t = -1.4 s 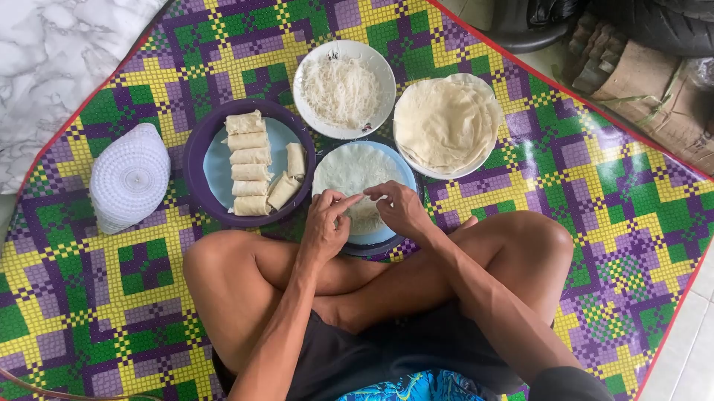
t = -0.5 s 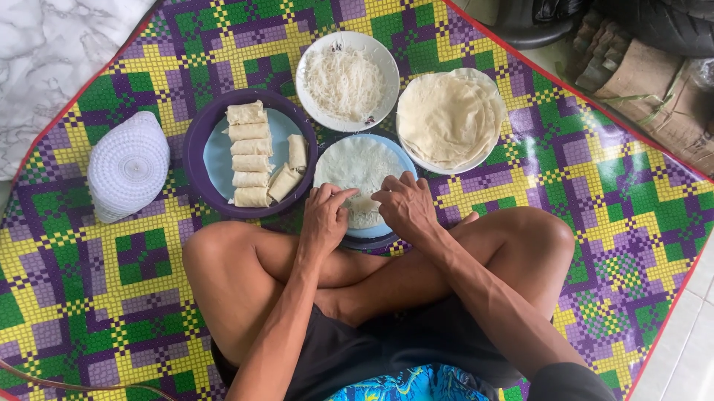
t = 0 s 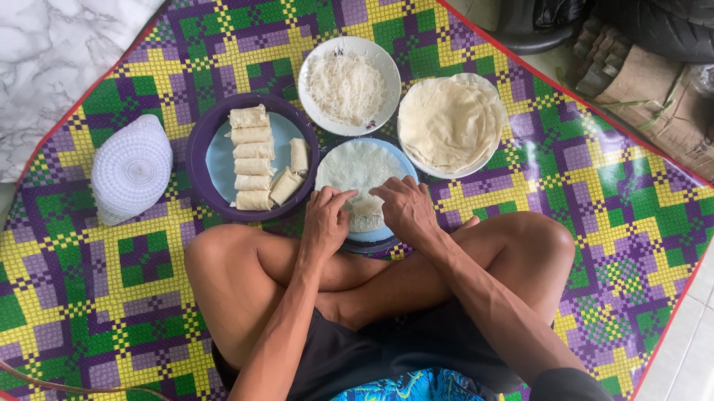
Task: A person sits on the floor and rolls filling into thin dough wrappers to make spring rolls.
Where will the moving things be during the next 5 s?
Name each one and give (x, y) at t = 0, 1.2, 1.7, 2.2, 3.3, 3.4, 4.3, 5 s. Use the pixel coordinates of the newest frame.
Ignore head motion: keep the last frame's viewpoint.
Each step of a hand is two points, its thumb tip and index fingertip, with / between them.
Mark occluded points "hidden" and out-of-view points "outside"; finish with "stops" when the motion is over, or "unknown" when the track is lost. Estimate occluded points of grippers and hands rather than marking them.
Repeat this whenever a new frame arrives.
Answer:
small portion of shredded white filling: (366, 208) (358, 202) (358, 202) (358, 202) (354, 214) (354, 214) (353, 218) (358, 215)
left hand: (344, 214)/(357, 196) (334, 136)/(342, 126) (334, 132)/(343, 124) (327, 198)/(336, 186) (333, 213)/(340, 203) (333, 214)/(340, 203) (344, 211)/(339, 195) (350, 215)/(339, 218)
right hand: (389, 201)/(373, 193) (355, 136)/(358, 135) (358, 125)/(360, 128) (365, 192)/(361, 191) (384, 205)/(371, 203) (376, 202)/(374, 203) (368, 202)/(366, 187) (381, 202)/(367, 186)

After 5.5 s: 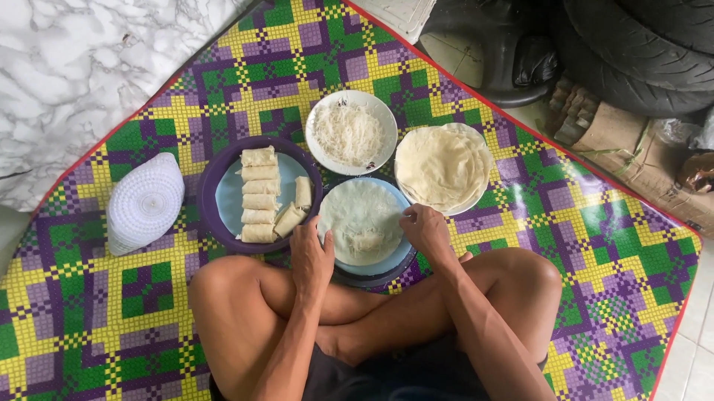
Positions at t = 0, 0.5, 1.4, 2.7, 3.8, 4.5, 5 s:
left hand: (328, 231)/(318, 219) (329, 235)/(325, 214) (349, 235)/(335, 209) (329, 233)/(314, 212) (348, 161)/(347, 153) (344, 157)/(346, 147) (338, 176)/(341, 165)
right hand: (403, 221)/(405, 216) (401, 218)/(402, 217) (378, 226)/(380, 226) (392, 225)/(394, 223) (359, 163)/(359, 138) (363, 170)/(365, 173) (370, 158)/(374, 162)

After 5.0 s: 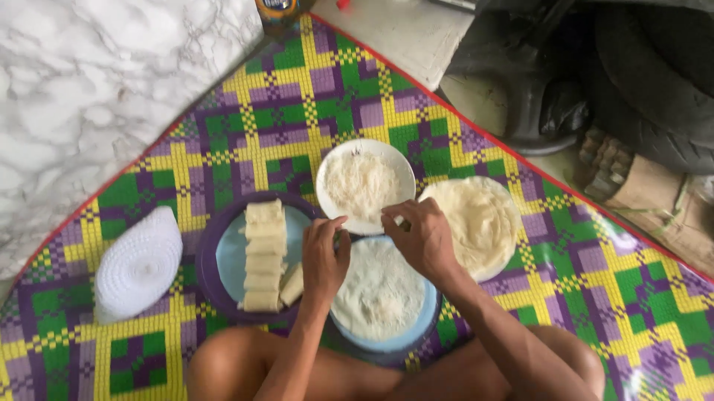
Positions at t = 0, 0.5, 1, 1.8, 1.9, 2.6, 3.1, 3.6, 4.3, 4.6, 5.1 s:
left hand: (345, 233)/(348, 221) (352, 303)/(356, 290) (349, 299)/(353, 286) (350, 300)/(355, 287) (350, 301)/(354, 289) (362, 299)/(354, 299) (364, 302)/(346, 316) (369, 302)/(360, 299) (331, 294)/(318, 278) stops
right hand: (381, 216)/(385, 219) (385, 302)/(383, 301) (404, 292)/(396, 286) (388, 301)/(382, 293) (387, 298)/(378, 292) (398, 294)/(385, 286) (413, 291)/(401, 283) (393, 304)/(382, 290) (416, 275)/(416, 267) (413, 274)/(416, 272) (414, 271)/(414, 262)

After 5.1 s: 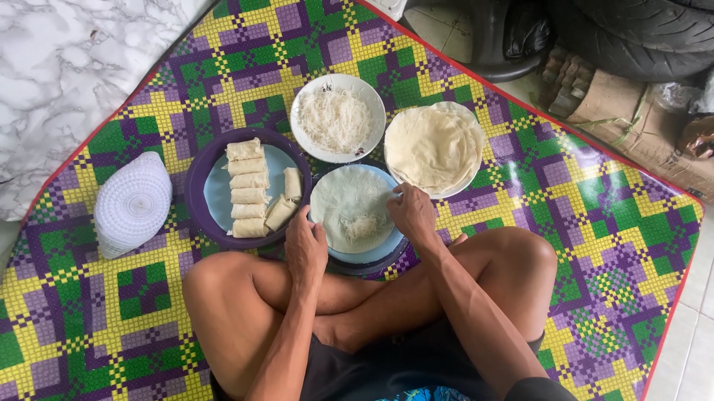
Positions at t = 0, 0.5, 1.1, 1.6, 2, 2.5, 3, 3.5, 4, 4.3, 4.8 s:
left hand: (318, 226)/(309, 209) (318, 224)/(298, 203) (331, 225)/(328, 229) (322, 212)/(315, 206) (335, 213)/(330, 205) (333, 218)/(326, 207) (331, 221)/(327, 209) (334, 217)/(334, 215) (338, 218)/(336, 216) (342, 220)/(342, 216) (348, 221)/(350, 216)
right hand: (394, 202)/(395, 195) (393, 198)/(397, 194) (372, 211)/(376, 211) (370, 217)/(371, 210) (360, 217)/(358, 205) (363, 232)/(365, 212) (380, 218)/(380, 217) (354, 215)/(356, 216) (351, 237)/(348, 225) (373, 227)/(355, 214) (363, 239)/(357, 241)

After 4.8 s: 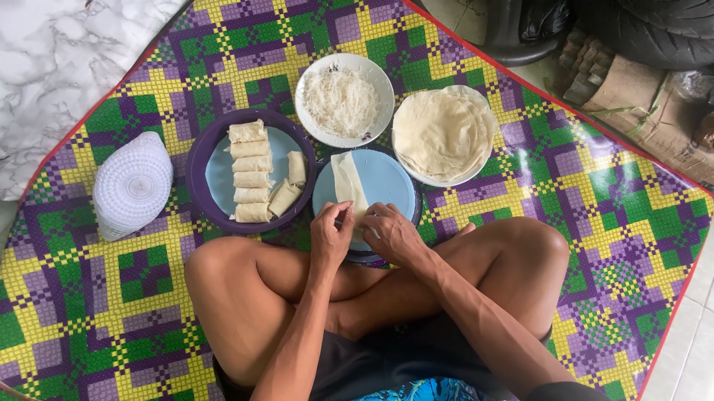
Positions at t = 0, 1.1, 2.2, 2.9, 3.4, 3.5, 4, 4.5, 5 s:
left hand: (351, 209)/(353, 204) (354, 206)/(361, 213) (361, 225)/(354, 201) (346, 220)/(345, 214) (352, 218)/(351, 215) (356, 218)/(354, 215) (335, 224)/(345, 215) (347, 238)/(355, 225) (355, 235)/(357, 223)
right hand: (366, 227)/(360, 229) (368, 200)/(365, 191) (368, 202)/(365, 197) (370, 227)/(372, 221) (358, 233)/(359, 230) (359, 234)/(360, 231) (376, 221)/(359, 210) (374, 229)/(367, 221) (376, 218)/(372, 218)

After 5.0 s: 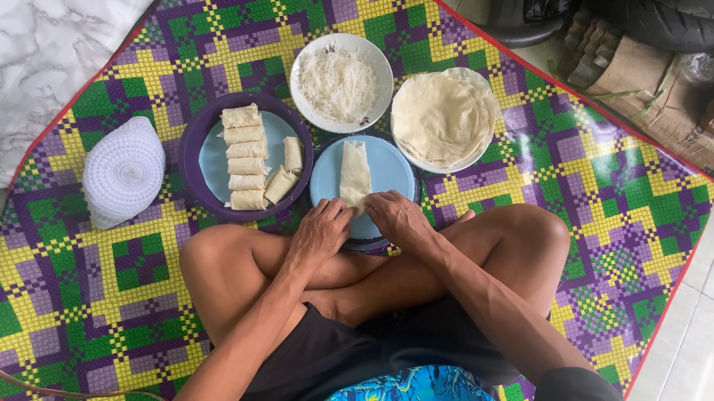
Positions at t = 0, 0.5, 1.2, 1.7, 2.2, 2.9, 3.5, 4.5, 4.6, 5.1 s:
left hand: (350, 225)/(353, 213) (354, 209)/(353, 214) (353, 203)/(353, 200) (356, 208)/(356, 191) (355, 208)/(349, 200) (356, 211)/(351, 198) (357, 210)/(352, 197) (354, 201)/(353, 192) (353, 201)/(353, 193) (347, 196)/(349, 192)
right hand: (371, 208)/(367, 207) (368, 207)/(367, 209) (368, 205)/(362, 203) (367, 203)/(363, 197) (367, 204)/(360, 197) (362, 186)/(364, 183) (364, 183)/(365, 184) (358, 217)/(357, 202) (366, 208)/(361, 203) (362, 216)/(356, 203)

